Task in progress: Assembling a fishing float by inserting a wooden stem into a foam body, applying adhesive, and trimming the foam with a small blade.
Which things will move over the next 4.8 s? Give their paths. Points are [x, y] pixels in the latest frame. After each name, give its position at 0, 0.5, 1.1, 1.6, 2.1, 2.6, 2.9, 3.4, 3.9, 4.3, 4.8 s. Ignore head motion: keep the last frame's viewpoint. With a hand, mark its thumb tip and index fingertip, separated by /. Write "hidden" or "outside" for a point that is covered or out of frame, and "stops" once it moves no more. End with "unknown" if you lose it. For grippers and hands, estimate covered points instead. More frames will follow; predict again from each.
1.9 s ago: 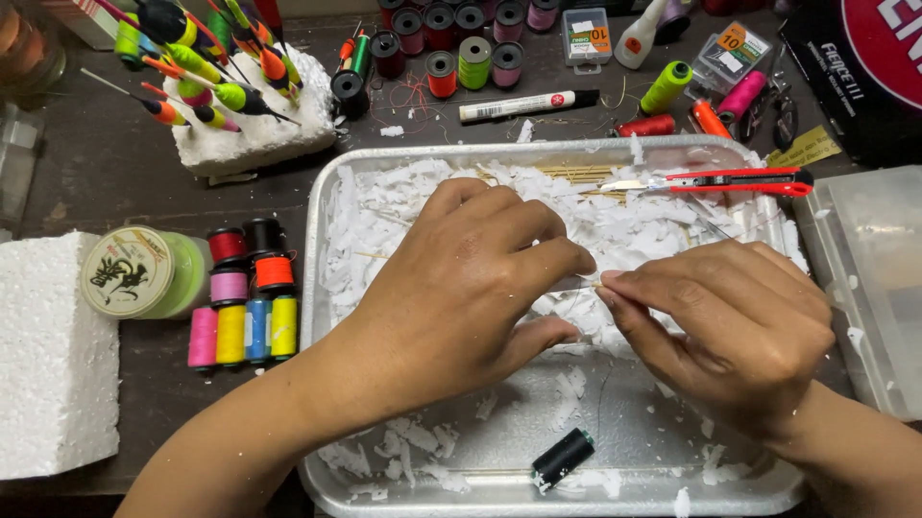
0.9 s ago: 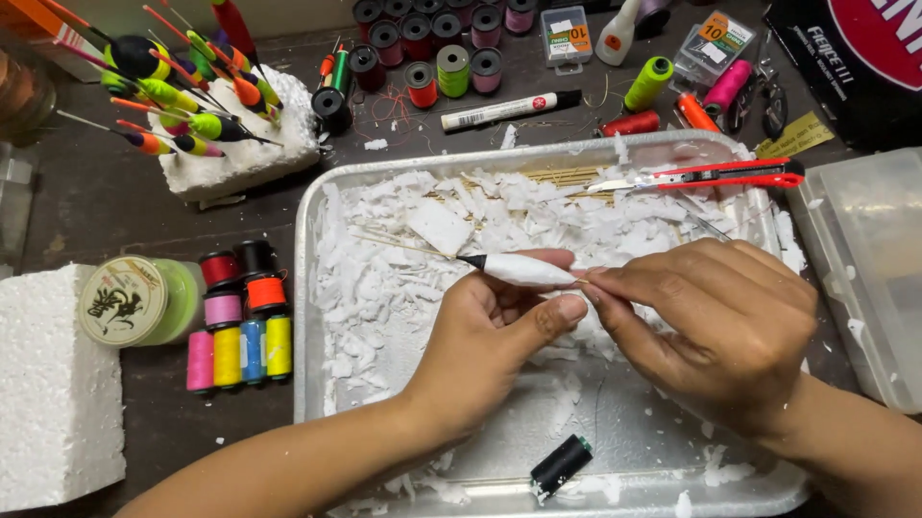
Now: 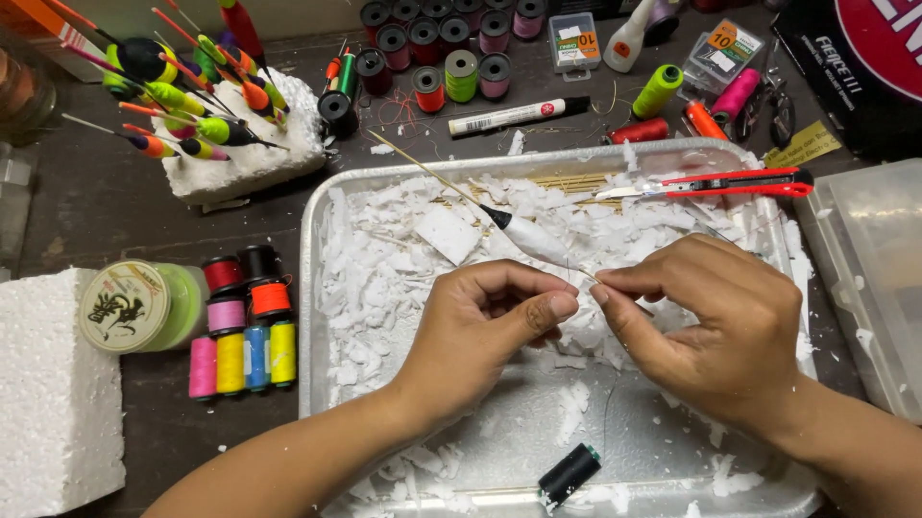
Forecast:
white foam fishing float with wooden stem: [530, 239] [523, 253] [523, 254] [514, 253] [522, 266] [519, 284] [521, 282] [524, 284] [530, 277] stops
left hand: [570, 302]/[571, 296] [567, 299]/[563, 296] [561, 292]/[556, 292] [557, 287]/[556, 281] [566, 297]/[566, 288] [572, 305]/[575, 252] [570, 306]/[564, 259] [570, 307]/[565, 287] [565, 303]/[571, 289] stops
right hand: [598, 279]/[607, 281] [593, 286]/[600, 289] [589, 296]/[597, 298] [583, 295]/[603, 274] [598, 287]/[574, 272] [600, 294]/[577, 280] [598, 292]/[578, 280] [602, 291]/[580, 280] [605, 282]/[581, 271] [602, 279]/[580, 268] [598, 276]/[578, 265]

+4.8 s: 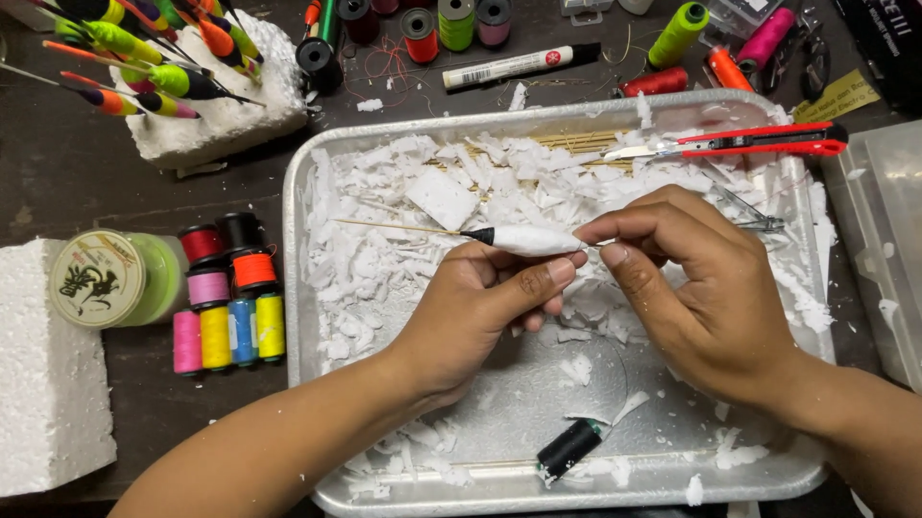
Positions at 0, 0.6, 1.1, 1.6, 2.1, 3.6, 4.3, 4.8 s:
white foam fishing float with wooden stem: [532, 240] [532, 235] [533, 238] [540, 229] [545, 228] [553, 232] [551, 228] [545, 239]
left hand: [569, 271]/[578, 261] [561, 272]/[578, 254] [571, 271]/[574, 236] [561, 276]/[569, 258] [579, 285]/[585, 271] [587, 286]/[585, 279] [580, 286]/[571, 289] [585, 293]/[572, 301]
right hand: [609, 247]/[586, 235] [609, 241]/[586, 230] [606, 248]/[580, 235] [606, 245]/[579, 233] [608, 250]/[577, 235] [614, 257]/[591, 255] [614, 251]/[590, 243] [612, 256]/[585, 249]

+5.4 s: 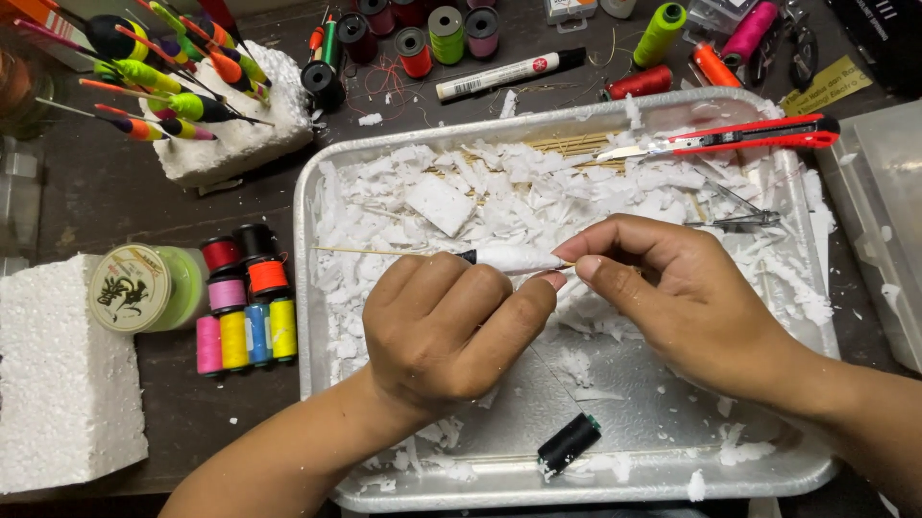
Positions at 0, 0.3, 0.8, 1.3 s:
white foam fishing float with wooden stem: [513, 259] [511, 264] [512, 264] [484, 264]
left hand: [549, 269]/[537, 290] [532, 273]/[544, 277] [556, 258]/[537, 265] [548, 267]/[522, 265]

